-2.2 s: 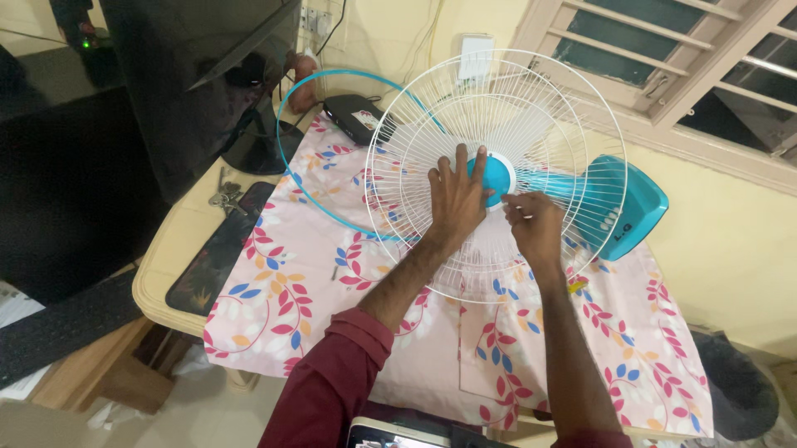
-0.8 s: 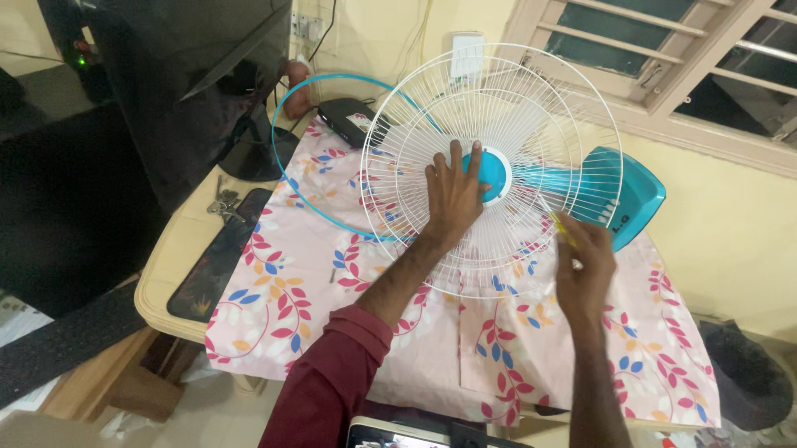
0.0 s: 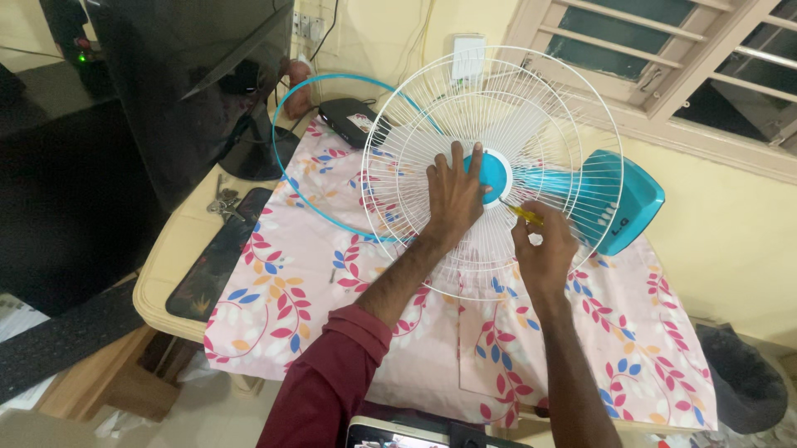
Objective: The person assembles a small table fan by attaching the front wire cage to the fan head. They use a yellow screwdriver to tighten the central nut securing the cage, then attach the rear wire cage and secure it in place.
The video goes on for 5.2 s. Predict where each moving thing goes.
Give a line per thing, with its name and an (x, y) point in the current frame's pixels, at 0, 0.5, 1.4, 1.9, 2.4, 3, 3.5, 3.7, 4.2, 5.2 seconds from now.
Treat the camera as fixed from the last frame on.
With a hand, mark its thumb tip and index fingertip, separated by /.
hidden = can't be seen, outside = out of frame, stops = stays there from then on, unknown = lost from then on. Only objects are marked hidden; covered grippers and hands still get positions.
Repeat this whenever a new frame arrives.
yellow screwdriver: (523, 214) (522, 212) (512, 206) (511, 204) (513, 201) (511, 202) (508, 204) (516, 203) (509, 204) (507, 206)
right hand: (519, 220)/(528, 204) (520, 220)/(528, 202) (514, 216)/(518, 178) (512, 209)/(515, 178) (514, 202)/(526, 168) (514, 212)/(516, 177) (517, 210)/(511, 188) (510, 202)/(519, 188) (517, 210)/(515, 194) (517, 217)/(513, 196)

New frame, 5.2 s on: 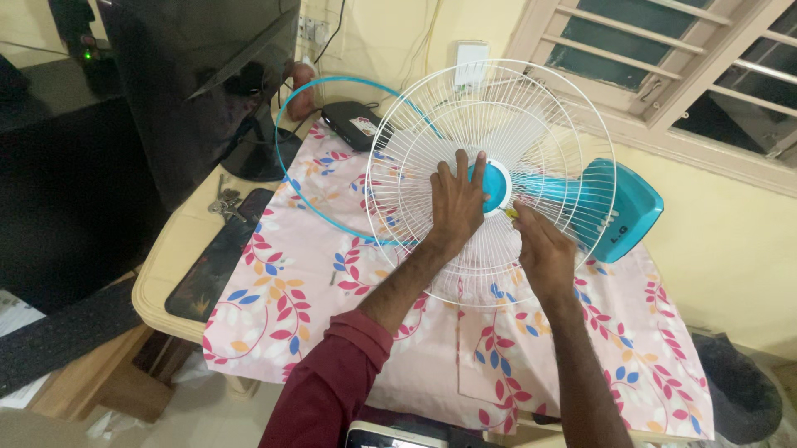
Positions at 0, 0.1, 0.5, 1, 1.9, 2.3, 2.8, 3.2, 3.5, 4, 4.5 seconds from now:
white wire fan cage with blue center cap: (489, 184) (489, 185) (488, 185) (482, 183) (489, 166) (489, 163) (488, 160) (490, 163) (492, 162) (499, 176) (494, 162)
yellow screwdriver: (511, 213) (512, 213) (525, 213) (568, 257) (584, 245) (510, 259) (416, 276) (339, 290) (340, 287) (506, 197) (490, 198)
left hand: (484, 196)/(480, 154) (484, 195)/(480, 153) (485, 198)/(480, 154) (482, 196)/(474, 151) (392, 175)/(379, 157) (386, 188)/(372, 176) (376, 195)/(366, 182) (383, 192)/(377, 178) (383, 192)/(377, 181) (389, 189)/(387, 183) (384, 190)/(385, 184)
right hand: (520, 224)/(516, 203) (522, 220)/(519, 209) (535, 219)/(539, 206) (556, 239)/(559, 242) (574, 225)/(569, 232) (564, 220)/(604, 226) (367, 271)/(360, 270) (349, 286)/(350, 285) (349, 293)/(343, 286) (475, 188)/(481, 177) (466, 190)/(471, 183)

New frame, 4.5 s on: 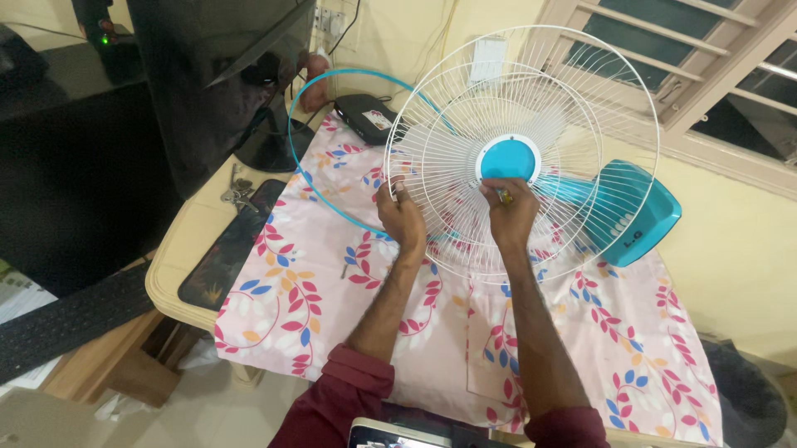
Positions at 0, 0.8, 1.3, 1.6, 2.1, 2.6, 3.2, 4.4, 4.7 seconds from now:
yellow screwdriver: (506, 197) (507, 178) (508, 170) (507, 169) (524, 195) (506, 198) (498, 192) (492, 182) (486, 181)
right hand: (482, 188)/(487, 181) (480, 179)/(485, 174) (483, 177)/(485, 177) (481, 177)/(484, 176) (512, 177)/(508, 176) (505, 203)/(514, 192) (496, 198)/(504, 185) (497, 180)/(501, 167) (493, 186)/(488, 158)

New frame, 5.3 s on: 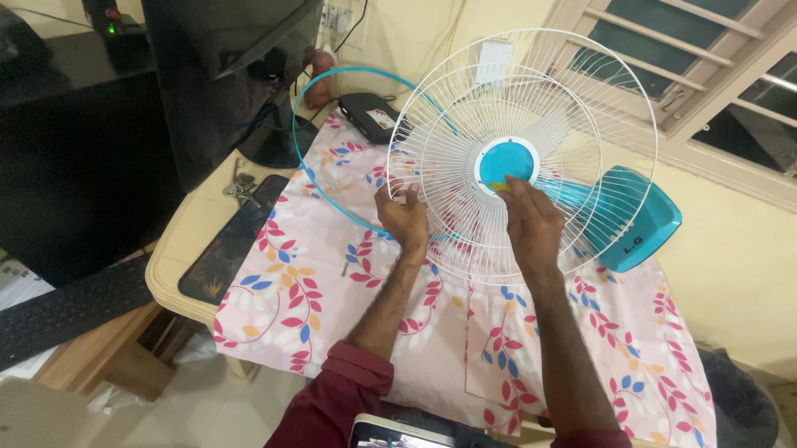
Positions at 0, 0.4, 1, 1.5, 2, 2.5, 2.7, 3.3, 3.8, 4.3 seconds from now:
right hand: (501, 192)/(507, 175) (492, 198)/(493, 182) (486, 191)/(491, 174) (497, 186)/(495, 161) (494, 194)/(491, 173) (484, 187)/(496, 178) (487, 193)/(497, 165) (486, 191)/(492, 179) (487, 181)/(493, 173) (491, 188)/(496, 170)

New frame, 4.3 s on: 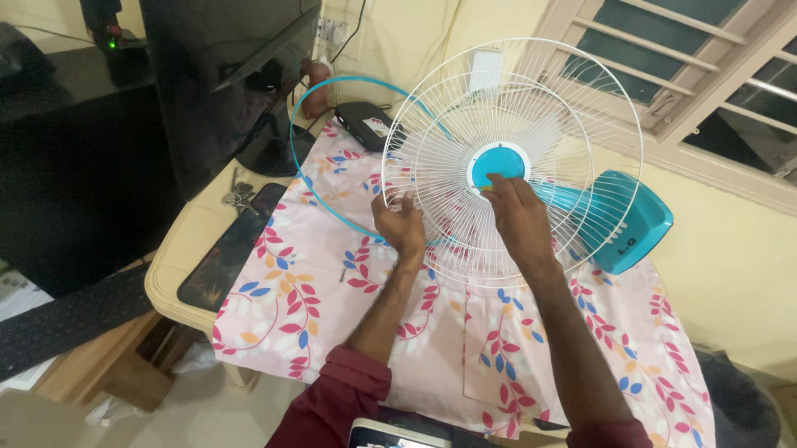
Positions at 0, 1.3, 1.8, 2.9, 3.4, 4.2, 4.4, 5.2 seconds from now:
yellow screwdriver: (487, 189) (482, 195) (482, 196) (490, 190) (528, 217) (531, 206) (526, 201) (526, 201)
left hand: (411, 193)/(396, 191) (412, 194)/(397, 191) (412, 192)/(398, 189) (411, 191)/(399, 190) (401, 185)/(389, 183) (398, 183)/(385, 179) stops
right hand: (484, 193)/(489, 176) (477, 202)/(494, 208) (477, 197)/(493, 212) (496, 178)/(512, 201) (521, 220)/(534, 208) (525, 205)/(532, 195) (521, 201)/(526, 192) (519, 198)/(531, 201)

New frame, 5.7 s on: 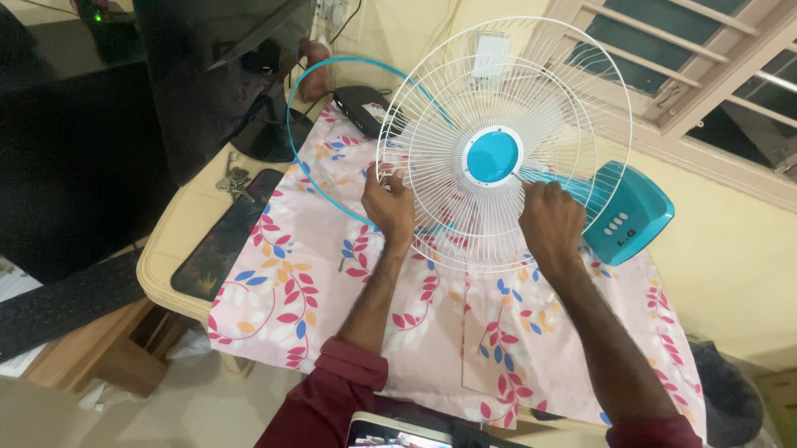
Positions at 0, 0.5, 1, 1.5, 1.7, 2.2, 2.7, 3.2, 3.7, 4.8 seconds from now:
yellow screwdriver: (523, 182) (520, 184) (525, 182) (523, 181) (525, 187) (523, 180) (530, 157) (522, 141) (509, 137) (508, 137)
right hand: (527, 188)/(538, 201) (524, 195)/(532, 197) (529, 186)/(540, 197) (530, 179)/(543, 202) (516, 194)/(542, 189) (526, 186)/(535, 192) (527, 162)/(537, 156) (521, 147)/(526, 140) (510, 148)/(515, 143) (506, 137)/(525, 150)

